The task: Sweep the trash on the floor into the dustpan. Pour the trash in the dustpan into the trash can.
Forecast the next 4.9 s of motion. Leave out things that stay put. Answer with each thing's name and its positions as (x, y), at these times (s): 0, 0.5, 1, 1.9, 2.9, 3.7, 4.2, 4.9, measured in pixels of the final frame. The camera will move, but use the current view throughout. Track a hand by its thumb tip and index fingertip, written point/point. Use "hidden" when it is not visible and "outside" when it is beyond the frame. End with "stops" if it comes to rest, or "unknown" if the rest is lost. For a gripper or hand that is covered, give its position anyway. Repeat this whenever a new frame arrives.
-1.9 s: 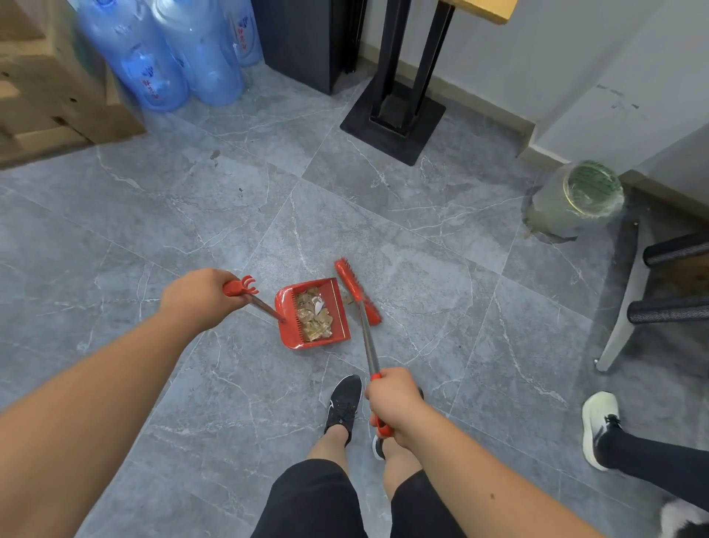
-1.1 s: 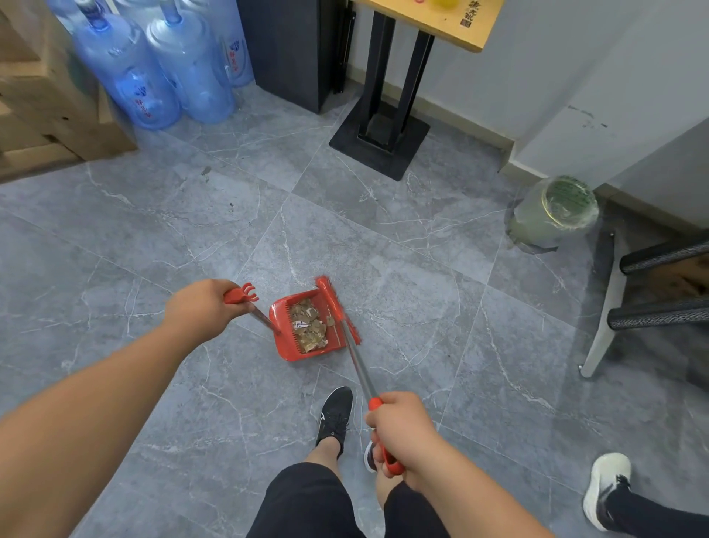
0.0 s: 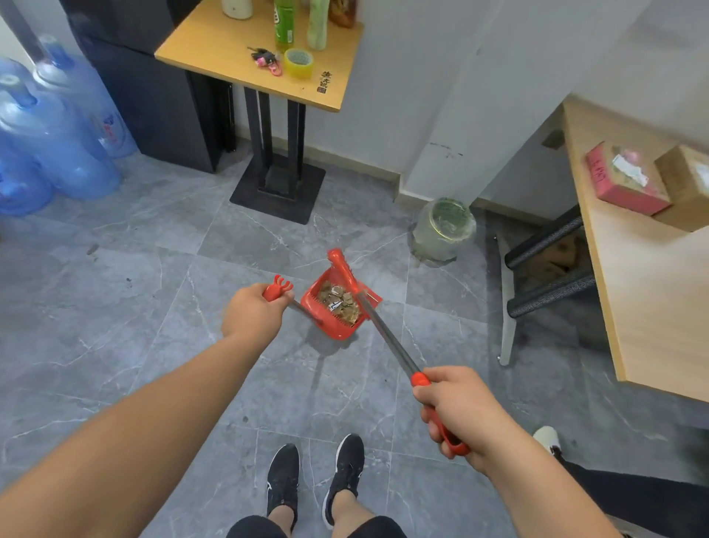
red broom with metal handle: (379, 324) (394, 322) (452, 264) (590, 203) (588, 141) (566, 160) (566, 160) (602, 127)
red long-handled dustpan: (333, 305) (369, 283) (380, 263) (512, 215) (537, 105) (543, 115) (546, 111) (573, 87)
pile of paper and cardboard scraps: (340, 303) (370, 285) (371, 274) (450, 241) (476, 168) (476, 184) (473, 200) (466, 212)
left hand: (293, 290)/(285, 301) (324, 257)/(316, 271) (352, 235)/(340, 252) (492, 175)/(479, 181) (530, 86)/(515, 86) (494, 133)/(506, 129) (504, 132)/(513, 128) (560, 76)/(550, 67)
right hand: (424, 402)/(420, 393) (437, 407)/(425, 392) (503, 350)/(500, 316) (599, 259)/(606, 253) (583, 179)/(581, 177) (556, 202)/(559, 192) (560, 202)/(558, 193) (591, 159)/(598, 148)

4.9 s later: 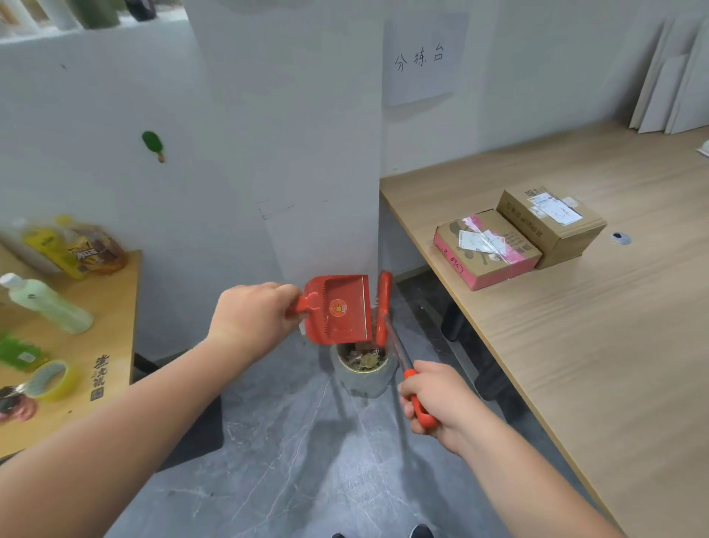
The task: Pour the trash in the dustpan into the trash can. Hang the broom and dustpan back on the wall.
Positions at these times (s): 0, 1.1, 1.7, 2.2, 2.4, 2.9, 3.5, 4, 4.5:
red broom with metal handle: (397, 344) (332, 326) (320, 332) (222, 330) (148, 328) outside outside (102, 156) (104, 175)
red long-handled dustpan: (333, 310) (312, 384) (336, 447) (273, 459) (216, 461) (34, 350) (19, 307) (107, 222) (107, 223)
left hand: (309, 310)/(289, 309) (277, 273)/(239, 288) (277, 322)/(233, 332) (221, 307)/(179, 315) (179, 297)/(132, 301) (53, 251)/outside (31, 191)/outside (105, 123)/(45, 131) (118, 153)/(80, 158)
right hand: (410, 399)/(408, 385) (276, 269)/(297, 279) (283, 262)/(289, 258) (167, 241)/(179, 232) (61, 215)/(95, 213) outside outside outside (28, 55)/(41, 74)

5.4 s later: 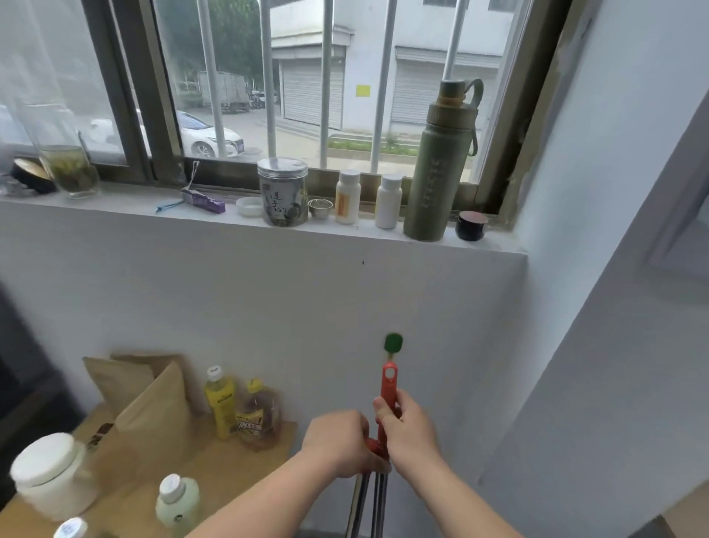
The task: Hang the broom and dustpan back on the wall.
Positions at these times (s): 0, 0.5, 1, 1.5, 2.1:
red broom with metal handle: (381, 471) (385, 451) (383, 449) stops
red long-handled dustpan: (358, 505) (361, 508) (363, 524) (369, 515) (369, 513)
left hand: (390, 469)/(360, 451) (390, 427)/(368, 426) (389, 426)/(368, 424) (387, 424)/(367, 423) (385, 419)/(368, 414)
right hand: (377, 398)/(376, 412) (382, 380)/(380, 388) (382, 383)/(380, 393) (381, 384)/(380, 394) (379, 388)/(382, 389)

